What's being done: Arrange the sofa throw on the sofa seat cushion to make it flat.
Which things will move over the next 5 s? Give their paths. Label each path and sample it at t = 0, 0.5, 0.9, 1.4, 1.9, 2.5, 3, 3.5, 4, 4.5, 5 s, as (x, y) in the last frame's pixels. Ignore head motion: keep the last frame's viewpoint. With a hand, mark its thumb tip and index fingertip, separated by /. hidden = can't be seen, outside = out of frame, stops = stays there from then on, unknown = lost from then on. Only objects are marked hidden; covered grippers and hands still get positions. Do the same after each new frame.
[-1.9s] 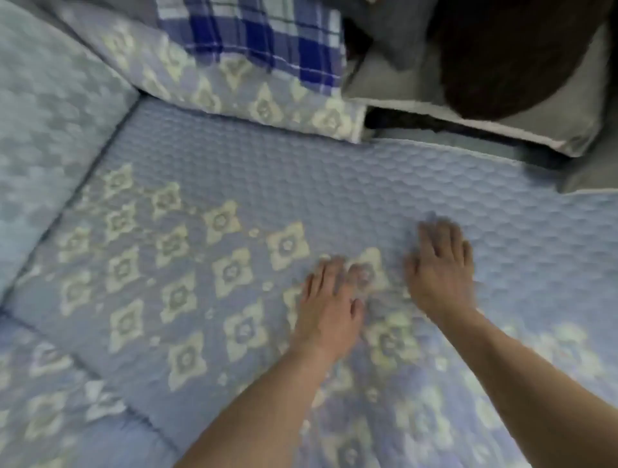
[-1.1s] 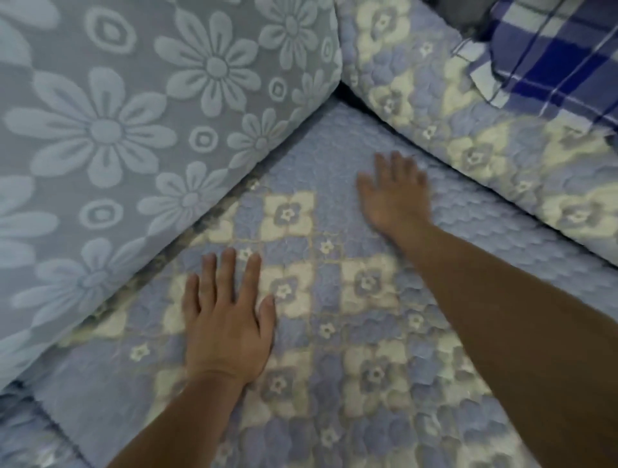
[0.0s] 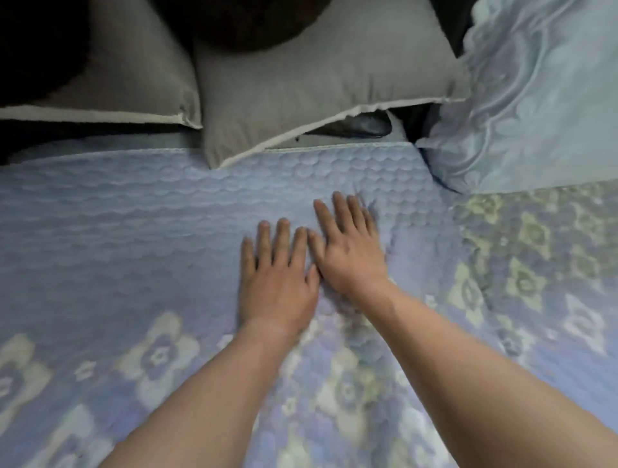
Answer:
long lavender quilted throw with cream flowers: (174, 347) (176, 400) outside outside outside (271, 396) (398, 386) (392, 338) (387, 328) (404, 354) (402, 350)
left hand: (314, 266)/(298, 229) (376, 324)/(368, 290) outside outside outside (444, 403)/(437, 351) (497, 319)/(488, 303) (484, 299)/(466, 276) (479, 313)/(452, 295) (516, 363)/(478, 347) (521, 430)/(516, 390)
right hand: (313, 233)/(323, 203) (395, 272)/(404, 244) outside outside outside (512, 407)/(512, 369) (516, 390)/(513, 374) (491, 383)/(508, 390) (505, 348)/(477, 366) (548, 437)/(522, 445) outside/(522, 444)

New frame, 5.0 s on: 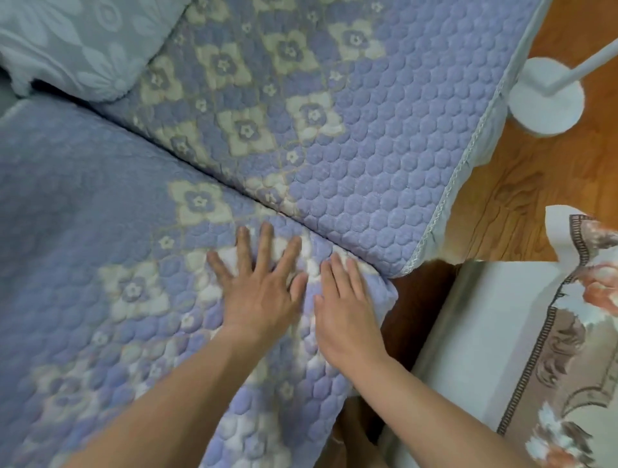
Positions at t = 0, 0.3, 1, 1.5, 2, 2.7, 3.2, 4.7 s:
long lavender quilted throw with cream flowers: (126, 338) (124, 386) outside (236, 321) (251, 281) (264, 275) (259, 263) outside
left hand: (298, 270)/(290, 237) (309, 245)/(301, 224) (301, 340)/(300, 297) (399, 285)/(369, 278) (391, 292)/(362, 276) (390, 294)/(366, 270) (383, 286)/(356, 291) (285, 365)/(281, 321)
right hand: (320, 295)/(328, 264) (393, 297)/(388, 291) (365, 274)/(357, 281) (389, 291)/(373, 284) (390, 291)/(381, 286) (413, 287)/(410, 298) (371, 272)/(359, 278) (304, 335)/(300, 297)

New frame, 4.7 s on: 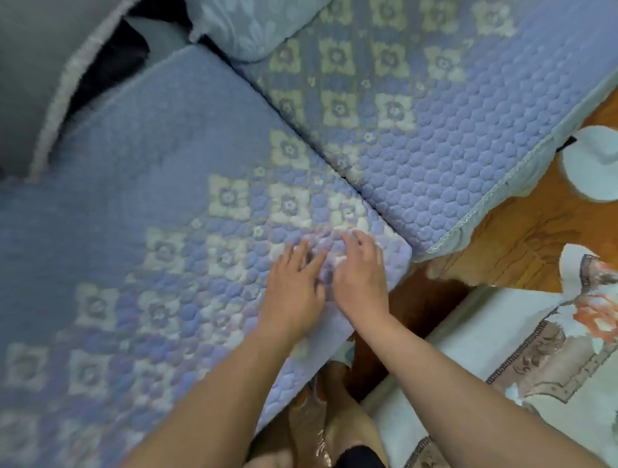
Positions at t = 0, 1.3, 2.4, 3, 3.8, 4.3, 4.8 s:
long lavender quilted throw with cream flowers: (126, 309) (72, 335) stops
left hand: (320, 281)/(324, 251) outside outside outside outside outside outside
right hand: (342, 262)/(345, 236) outside outside outside outside outside outside

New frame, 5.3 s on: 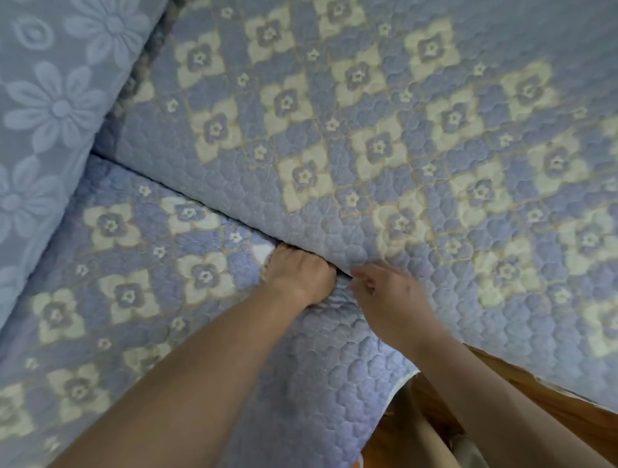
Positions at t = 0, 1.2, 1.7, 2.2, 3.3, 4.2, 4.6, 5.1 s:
lavender quilted floral throw with ruffled edge: (145, 338) (170, 382) (167, 343) (170, 338) outside (221, 349) (252, 336) (279, 343)
left hand: (326, 262)/(321, 265) (203, 231)/(198, 199) (173, 184)/(172, 173) (313, 286)/(308, 257) outside (386, 321)/(371, 289) (392, 339)/(392, 307) (407, 331)/(397, 311)
right hand: (360, 276)/(354, 277) (263, 290)/(279, 261) (252, 287)/(274, 250) (346, 287)/(360, 292) (358, 462)/(354, 423) (396, 335)/(374, 350) (448, 329)/(435, 318) (409, 361)/(406, 348)

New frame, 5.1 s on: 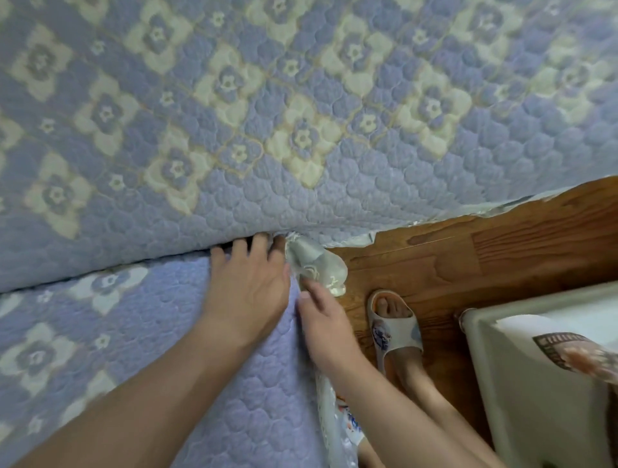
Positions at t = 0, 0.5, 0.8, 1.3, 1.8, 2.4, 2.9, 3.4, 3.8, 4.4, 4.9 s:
lavender quilted floral throw with ruffled edge: (116, 376) (113, 376) (112, 378) (107, 370) (105, 384) outside outside outside outside outside outside
left hand: (280, 263)/(269, 251) (263, 248)/(244, 264) (265, 251)/(257, 249) (275, 251)/(247, 259) (268, 252)/(244, 267) (231, 380)/(198, 340) outside outside outside outside outside
right hand: (302, 290)/(291, 279) (273, 247)/(255, 253) (260, 249)/(248, 259) (267, 253)/(255, 261) (277, 253)/(262, 252) (246, 295)/(238, 261) outside/(101, 449) outside outside outside outside

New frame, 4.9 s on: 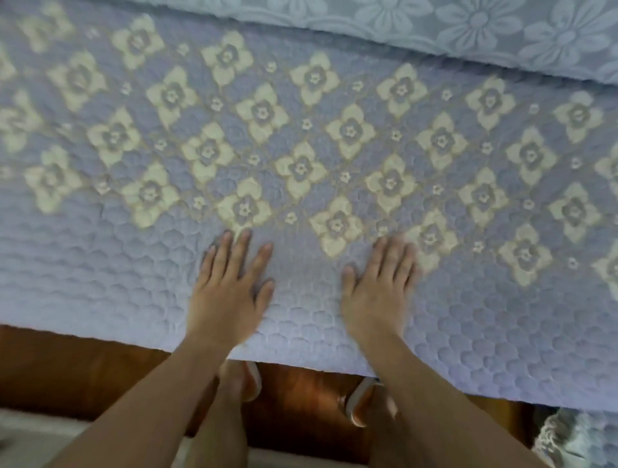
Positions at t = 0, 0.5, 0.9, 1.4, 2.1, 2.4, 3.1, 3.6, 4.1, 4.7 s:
lavender quilted floral throw with ruffled edge: (299, 203) (229, 182) (59, 168) (68, 171) (67, 170) (69, 170) (68, 175) (60, 175) (60, 181) (79, 168)
left hand: (266, 280)/(258, 243) (200, 211)/(187, 177) outside outside outside outside outside outside outside outside
right hand: (354, 266)/(389, 242) (271, 158)/(301, 136) outside outside outside outside outside outside outside outside

